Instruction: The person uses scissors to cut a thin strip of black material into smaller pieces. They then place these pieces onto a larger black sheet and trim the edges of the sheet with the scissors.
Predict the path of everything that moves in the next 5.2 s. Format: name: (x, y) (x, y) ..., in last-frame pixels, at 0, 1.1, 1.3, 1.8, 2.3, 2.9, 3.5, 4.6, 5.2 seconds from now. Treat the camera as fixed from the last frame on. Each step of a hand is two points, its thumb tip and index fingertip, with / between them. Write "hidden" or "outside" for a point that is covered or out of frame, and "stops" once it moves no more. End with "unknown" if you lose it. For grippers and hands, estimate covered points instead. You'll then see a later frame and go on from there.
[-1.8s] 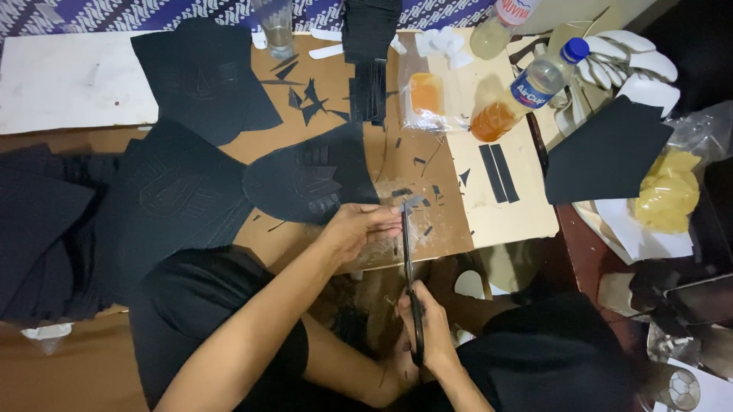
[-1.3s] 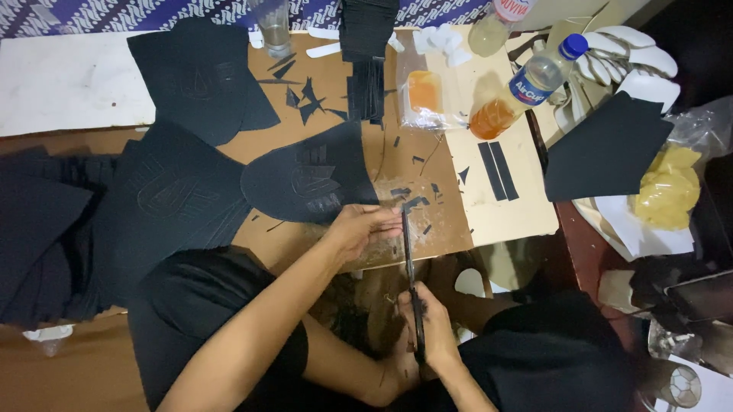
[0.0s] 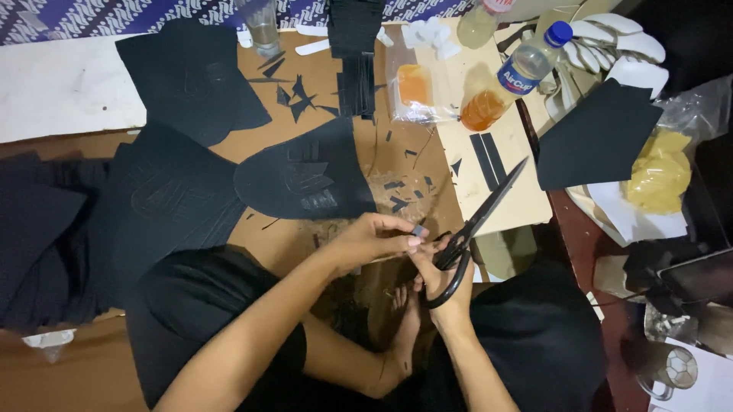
black metal scissors: (467, 235) (403, 278) (404, 278) (404, 277) (412, 274) (452, 204) stops
black sheet with winged emblem: (309, 172) (309, 172) (309, 172) (309, 172) (309, 172) (309, 172) (309, 172) (329, 220) (324, 214)
small black strip piece: (418, 231) (375, 206) (375, 206) (375, 205) (378, 204) hidden hidden (363, 230) (360, 223)
left hand: (423, 241)/(419, 228) (374, 205)/(377, 216) (374, 206)/(377, 214) (375, 205)/(378, 213) (376, 202)/(381, 207) (305, 154)/(308, 152) (379, 205)/(375, 194) (311, 238)/(272, 212) (358, 283)/(345, 246)
right hand: (414, 244)/(438, 246) (409, 279)/(406, 305) (409, 277)/(403, 304) (392, 290)/(403, 305) (405, 294)/(402, 298) (455, 231)/(470, 216) (401, 229)/(412, 212) (367, 232)/(371, 225) (373, 232)/(369, 223)

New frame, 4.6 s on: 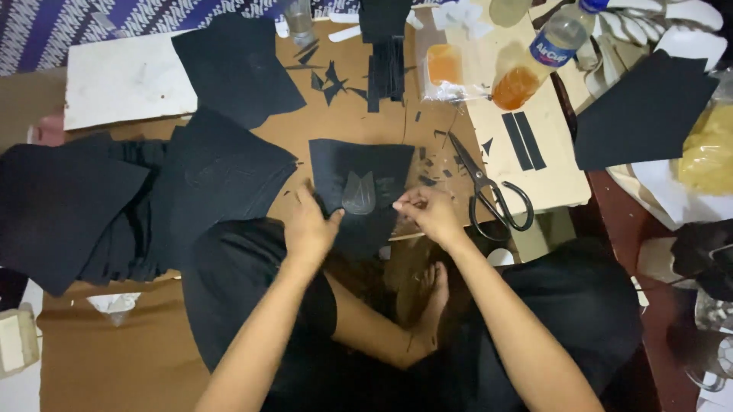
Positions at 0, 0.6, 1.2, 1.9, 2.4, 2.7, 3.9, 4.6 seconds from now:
black sheet with winged emblem: (360, 192) (353, 185) (353, 180) (352, 181) (352, 182) (354, 182) (350, 176) (351, 176)
small black strip piece: (392, 205) (389, 197) (387, 201) (383, 203) (384, 205) (384, 202) (380, 179) (380, 180)
left hand: (342, 210)/(307, 186) (386, 255)/(375, 218) (386, 246)/(376, 219) (389, 241)/(375, 216) (391, 241)/(379, 208) (399, 248)/(379, 209) (375, 217)/(367, 192) (376, 220)/(370, 188)
right hand: (396, 207)/(400, 201) (402, 206)/(398, 197) (395, 200)/(398, 194) (389, 204)/(394, 198) (392, 205)/(395, 199) (396, 203)/(397, 196) (386, 177)/(390, 172) (387, 181)/(388, 175)

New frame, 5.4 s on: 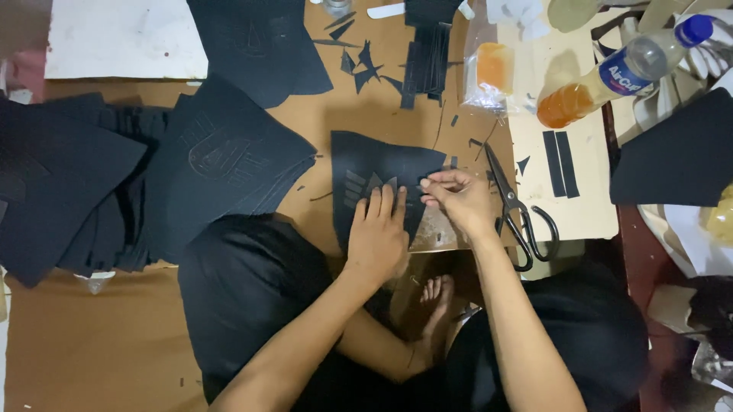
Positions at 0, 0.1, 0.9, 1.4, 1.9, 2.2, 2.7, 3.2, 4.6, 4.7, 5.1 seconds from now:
small black strip piece: hidden hidden hidden hidden hidden (459, 196) (465, 191) (424, 223) (414, 196) (413, 197) (408, 197)
left hand: (401, 229)/(403, 191) (401, 229)/(402, 191) (404, 229)/(409, 191) (405, 230)/(406, 190) (404, 227)/(410, 188) (393, 233)/(395, 197) (394, 227)/(397, 194) (421, 218)/(433, 213) (378, 221)/(385, 204) (384, 229)/(393, 208) (382, 233)/(390, 206)
right hand: (423, 185)/(429, 179) (422, 187)/(429, 180) (421, 186)/(436, 184) (427, 185)/(442, 187) (483, 193)/(482, 189) (459, 198)/(459, 195) (474, 196)/(494, 176) (431, 261)/(423, 223) (427, 199)/(431, 193) (422, 196)/(427, 194) (415, 198)/(423, 198)

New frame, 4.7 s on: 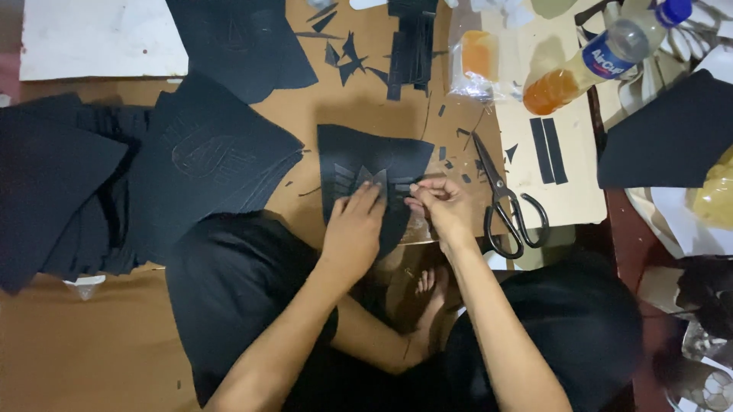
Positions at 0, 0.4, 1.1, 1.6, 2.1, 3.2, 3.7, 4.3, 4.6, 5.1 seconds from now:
left hand: (374, 221)/(383, 200) (373, 226)/(381, 198) (375, 227)/(384, 198) (383, 221)/(392, 193) (384, 219)/(393, 194) (389, 215)/(392, 194) (386, 218)/(393, 195) (395, 223)/(403, 190) (377, 218)/(384, 190) (377, 229)/(393, 195)
right hand: (412, 187)/(417, 185) (405, 189)/(413, 188) (406, 189)/(413, 187) (407, 189)/(412, 186) (424, 186)/(430, 184) (402, 187)/(417, 196) (440, 176)/(447, 182) (451, 150)/(455, 143) (449, 198)/(440, 193) (445, 196)/(443, 189)

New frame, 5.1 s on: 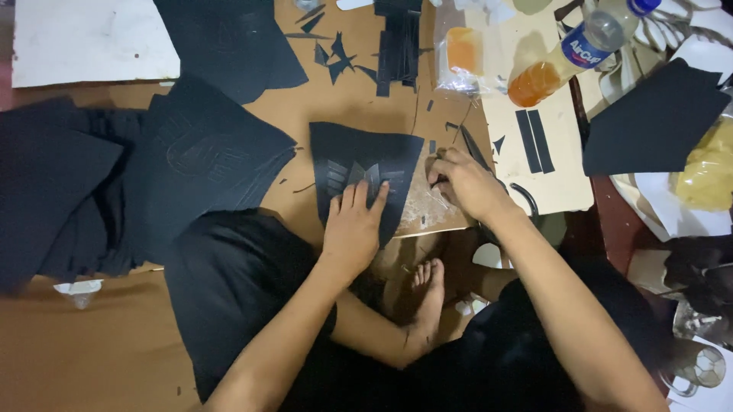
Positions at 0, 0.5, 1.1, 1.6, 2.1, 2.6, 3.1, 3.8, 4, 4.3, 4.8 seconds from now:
small black strip piece: (434, 183) (425, 191) (391, 191) stops
left hand: (371, 222)/(385, 188) (363, 215)/(370, 199) (361, 219)/(371, 197) (364, 217)/(372, 196) (372, 218)/(385, 192) (376, 218)/(385, 193) (377, 219)/(385, 193) (363, 214)/(376, 185) (364, 190)/(376, 183) (361, 196)/(374, 187) (394, 180)/(401, 182)
right hand: (436, 188)/(433, 181) (435, 193)/(434, 180) (397, 192)/(403, 185) (397, 192)/(403, 188) (400, 192)/(405, 186) (400, 193)/(408, 194) (398, 190)/(406, 195) (431, 146)/(435, 142) (441, 155)/(440, 152) (432, 147)/(433, 132) (417, 178)/(421, 175)

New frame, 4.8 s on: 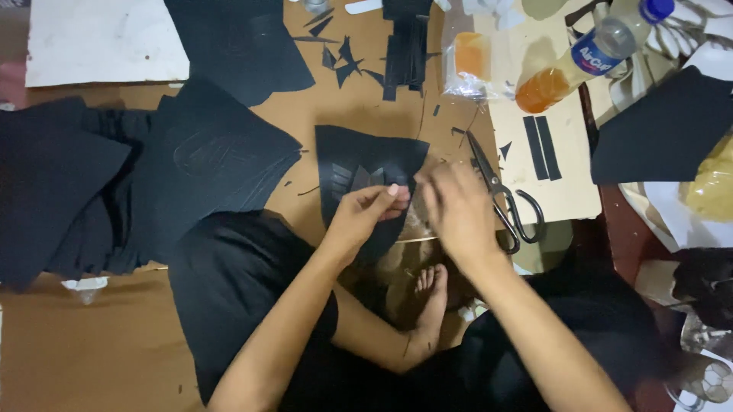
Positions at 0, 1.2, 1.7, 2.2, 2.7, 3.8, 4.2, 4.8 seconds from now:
small black strip piece: (418, 179) (395, 231) (399, 206) stops
left hand: (399, 185)/(407, 188) (385, 229)/(382, 238) (371, 234)/(382, 215) (372, 237)/(384, 212) (381, 240)/(390, 211) (395, 243)/(389, 206) (397, 241)/(390, 205) (359, 184)/(340, 184)
right hand: (423, 184)/(426, 181) (403, 230)/(400, 232) (405, 206)/(403, 207) (402, 206)/(403, 204) (404, 204)/(402, 204) (405, 201)/(414, 212) (403, 203)/(414, 215) (505, 223)/(526, 212)

